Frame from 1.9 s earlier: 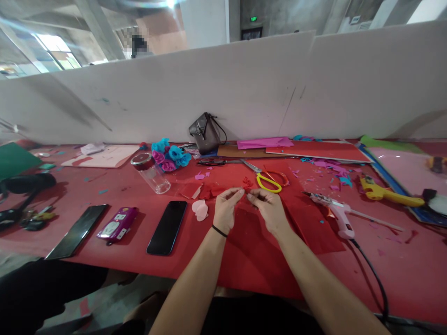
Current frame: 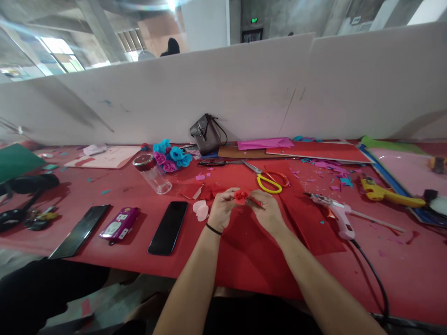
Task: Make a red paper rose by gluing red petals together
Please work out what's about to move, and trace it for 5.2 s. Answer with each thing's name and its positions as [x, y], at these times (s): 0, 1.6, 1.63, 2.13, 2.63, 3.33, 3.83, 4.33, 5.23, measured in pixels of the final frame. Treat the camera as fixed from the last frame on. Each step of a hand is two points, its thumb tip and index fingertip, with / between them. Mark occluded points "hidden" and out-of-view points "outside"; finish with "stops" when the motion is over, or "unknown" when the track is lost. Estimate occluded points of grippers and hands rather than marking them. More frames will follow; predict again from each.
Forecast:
red paper rose: [241, 195] [235, 196] [235, 196] [227, 191] [224, 188] [222, 187] [218, 188] [232, 186] [237, 185]
left hand: [247, 201]/[245, 198] [254, 200]/[249, 197] [254, 199]/[248, 198] [245, 193]/[242, 194] [236, 190]/[238, 190] [242, 197]/[240, 190] [242, 191]/[239, 191] stops
right hand: [243, 198]/[239, 204] [254, 192]/[256, 184] [254, 192]/[256, 184] [260, 189]/[256, 189] [266, 187]/[264, 183] [259, 193]/[258, 192] [260, 191]/[258, 185] [260, 187]/[260, 187] [262, 189]/[266, 186]

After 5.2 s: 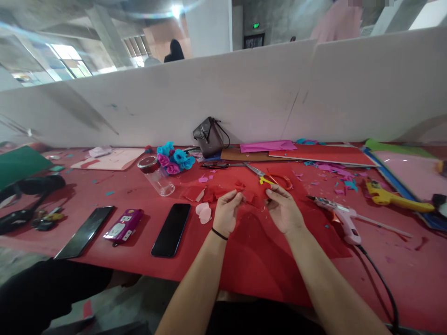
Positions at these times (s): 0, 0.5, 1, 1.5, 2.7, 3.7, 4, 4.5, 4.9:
red paper rose: [240, 188] [242, 190] [249, 196] [243, 189] [244, 189] [248, 190] [249, 191] stops
pink hot glue gun: [343, 215] [343, 215] [343, 215] [343, 215] [343, 215] [326, 211] [312, 215] [286, 209] [284, 209]
left hand: [243, 194]/[241, 197] [247, 197]/[244, 196] [251, 202]/[251, 199] [246, 195]/[244, 196] [247, 195]/[245, 192] [249, 197]/[246, 198] stops
right hand: [266, 192]/[269, 189] [256, 198]/[258, 196] [255, 201]/[258, 197] [260, 200]/[262, 202] [254, 203]/[244, 196] [321, 227]/[327, 220] [297, 223]/[297, 222] [273, 218]/[278, 231] [271, 216]/[281, 233]

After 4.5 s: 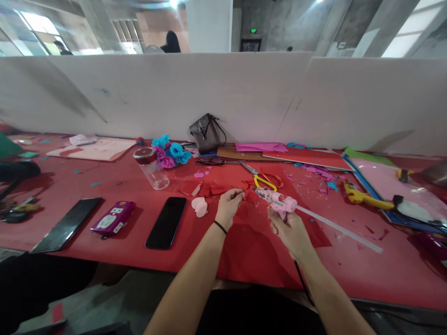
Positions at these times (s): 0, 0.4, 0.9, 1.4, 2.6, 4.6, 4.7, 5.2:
pink hot glue gun: [279, 203] [278, 202] [279, 202] [276, 201] [272, 202] [273, 201] [274, 201] [310, 196]
right hand: [268, 211]/[271, 224] [265, 209]/[273, 225] [267, 209]/[274, 224] [264, 206]/[274, 225] [260, 208]/[267, 220] [260, 207]/[264, 219] [260, 207]/[264, 219] [293, 200]/[296, 208]

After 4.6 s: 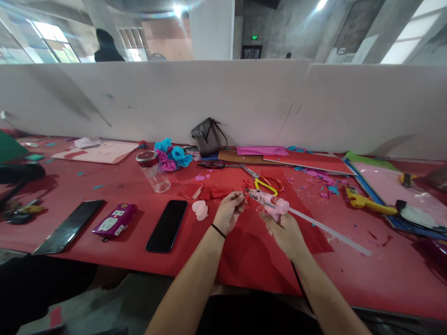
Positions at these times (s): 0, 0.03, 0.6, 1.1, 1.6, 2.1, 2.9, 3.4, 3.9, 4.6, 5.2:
red paper rose: [246, 189] [246, 189] [244, 187] [237, 184] [236, 182] [242, 188] [243, 186] [248, 189] [249, 194] stops
pink hot glue gun: [273, 205] [274, 205] [310, 200] [323, 209] [329, 213] stops
left hand: [247, 196]/[242, 198] [247, 196]/[242, 198] [245, 196]/[241, 196] [241, 193]/[235, 193] [239, 193]/[234, 192] [245, 197]/[239, 197] [247, 196]/[242, 193] [250, 197]/[246, 194] [249, 199]/[246, 195] stops
right hand: [260, 211]/[264, 223] [260, 211]/[265, 223] [294, 204]/[297, 212] [309, 207]/[315, 210] [247, 206]/[247, 207] [253, 200]/[254, 194] [253, 196]/[255, 197] [259, 194]/[260, 195] stops

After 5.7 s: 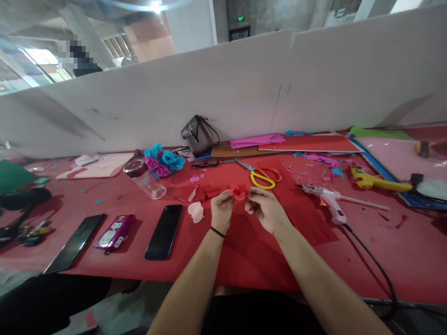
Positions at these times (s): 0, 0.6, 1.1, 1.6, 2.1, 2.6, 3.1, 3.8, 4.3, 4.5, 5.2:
right hand: [247, 196]/[245, 192] [241, 195]/[240, 195] [241, 195]/[240, 195] [241, 196]/[243, 200] [240, 198]/[243, 204] [241, 197]/[241, 199] [243, 195]/[244, 201] [249, 194]/[243, 190] [244, 198]/[243, 194] [241, 200]/[242, 198] [242, 200]/[240, 192]

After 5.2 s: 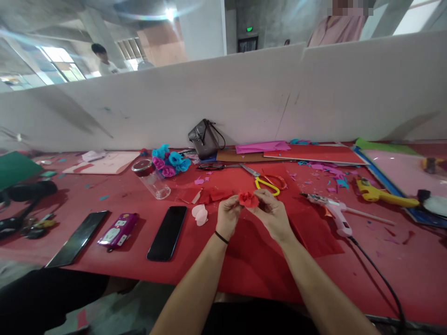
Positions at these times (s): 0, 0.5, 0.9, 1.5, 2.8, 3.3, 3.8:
red paper rose: [247, 199] [236, 190] [237, 187] [238, 189] [245, 194] stops
pink hot glue gun: [336, 210] [336, 210] [336, 210] [345, 206] [273, 206] [272, 206] [286, 203]
left hand: [249, 203]/[248, 202] [242, 198]/[239, 198] [241, 197]/[237, 198] [242, 196]/[239, 196] [245, 201]/[245, 198] [246, 200]/[245, 199] [244, 198]/[242, 198]
right hand: [248, 205]/[247, 198] [252, 197]/[249, 195] [326, 214]/[328, 210] [332, 210]/[329, 210] [265, 209]/[266, 215] [264, 209]/[264, 210] [277, 202]/[277, 206]

